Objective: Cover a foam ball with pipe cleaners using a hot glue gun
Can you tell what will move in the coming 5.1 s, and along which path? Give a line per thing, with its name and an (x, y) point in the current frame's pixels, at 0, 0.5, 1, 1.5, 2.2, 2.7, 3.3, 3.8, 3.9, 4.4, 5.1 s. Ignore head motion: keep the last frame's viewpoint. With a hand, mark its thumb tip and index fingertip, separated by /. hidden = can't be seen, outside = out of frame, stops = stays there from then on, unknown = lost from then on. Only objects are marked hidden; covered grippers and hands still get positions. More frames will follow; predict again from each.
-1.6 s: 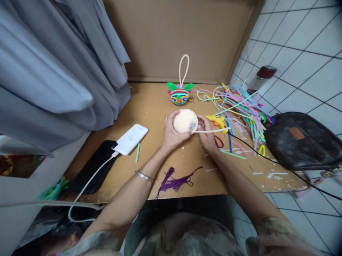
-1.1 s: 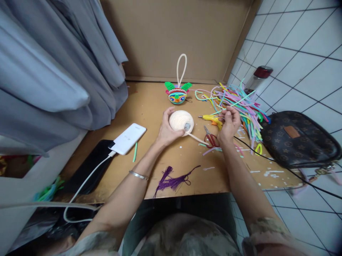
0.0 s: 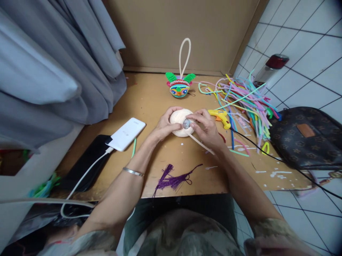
left hand: (182, 127)/(181, 111) (182, 127)/(181, 110) (182, 126)/(182, 110) (184, 125)/(184, 119) (184, 126)/(184, 120) (183, 128)/(180, 116) stops
right hand: (189, 123)/(184, 119) (190, 123)/(183, 120) (190, 122)/(183, 120) (190, 122)/(184, 119) (184, 115)/(189, 110) (182, 120)/(186, 109) (180, 120)/(185, 110) (179, 121)/(184, 109) (179, 122)/(184, 109) (179, 120)/(184, 110) (184, 120)/(186, 109)

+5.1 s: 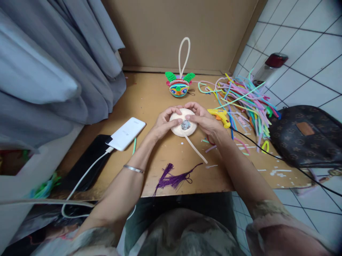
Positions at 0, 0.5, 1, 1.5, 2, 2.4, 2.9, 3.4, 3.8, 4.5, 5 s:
foam ball wrapped in cream pipe cleaner: (184, 123) (182, 122) (184, 117) stops
left hand: (183, 122)/(179, 116) (181, 120)/(177, 114) (177, 112)/(179, 107) (188, 129)/(181, 105) (187, 129)/(181, 106) (186, 128)/(182, 105) (185, 128)/(181, 106) (184, 128)/(182, 106) (184, 127)/(182, 106) (181, 124)/(178, 106) (181, 124)/(180, 105)
right hand: (184, 119)/(186, 108) (182, 117)/(186, 108) (189, 108)/(188, 107) (190, 109)/(189, 107) (187, 110)/(186, 109) (189, 111)/(186, 110) (188, 109)/(186, 107) (189, 109)/(184, 109) (187, 110)/(180, 107) (199, 99)/(199, 105) (196, 101)/(198, 102)

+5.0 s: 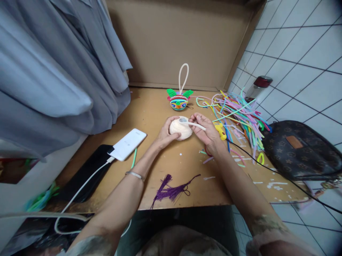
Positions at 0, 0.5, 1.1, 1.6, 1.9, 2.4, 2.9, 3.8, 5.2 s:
yellow hot glue gun: (221, 129) (221, 129) (212, 128) (213, 125) (211, 110) (213, 126) (217, 129) stops
left hand: (180, 136)/(179, 119) (174, 131)/(174, 117) (173, 131)/(173, 116) (171, 129)/(172, 115) (169, 131)/(171, 118) (175, 130)/(176, 121) (188, 138)/(184, 122) (187, 138)/(183, 123) (182, 129)/(183, 127)
right hand: (193, 116)/(195, 117) (216, 114)/(216, 119) (220, 129)/(222, 130) (213, 127)/(220, 125) (211, 117)/(214, 116) (214, 129)/(220, 128) (187, 133)/(185, 128) (193, 130)/(191, 132) (189, 132)/(186, 135)

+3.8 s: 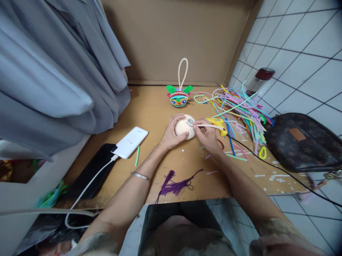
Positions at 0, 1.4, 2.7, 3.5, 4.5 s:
yellow hot glue gun: (218, 124) (218, 124) (218, 124) (218, 109) (205, 112)
left hand: (188, 134)/(185, 118) (184, 125)/(184, 123) (191, 136)/(187, 120) (182, 133)/(179, 118) (185, 136)/(183, 119)
right hand: (194, 125)/(193, 127) (190, 128)/(188, 130) (190, 126)/(186, 123) (217, 117)/(222, 114) (206, 121)/(208, 115)

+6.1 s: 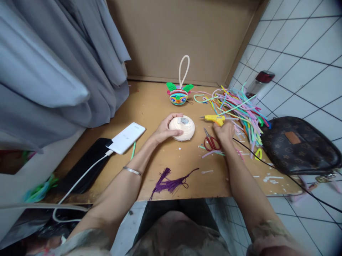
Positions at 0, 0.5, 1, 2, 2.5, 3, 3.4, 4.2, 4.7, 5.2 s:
yellow hot glue gun: (215, 119) (221, 125) stops
left hand: (184, 134)/(181, 118) (186, 135)/(184, 119) (187, 139)/(187, 123) (186, 139)/(186, 122) (185, 131)/(185, 122) (182, 120)/(182, 121) (183, 122)/(183, 121) (181, 122)/(183, 121) stops
right hand: (215, 121)/(219, 124) (183, 131)/(184, 116) (195, 119)/(197, 123) (191, 123)/(194, 126) (190, 124)/(192, 127) (191, 126)/(190, 127) (190, 126)/(190, 127) (189, 125)/(190, 127) stops

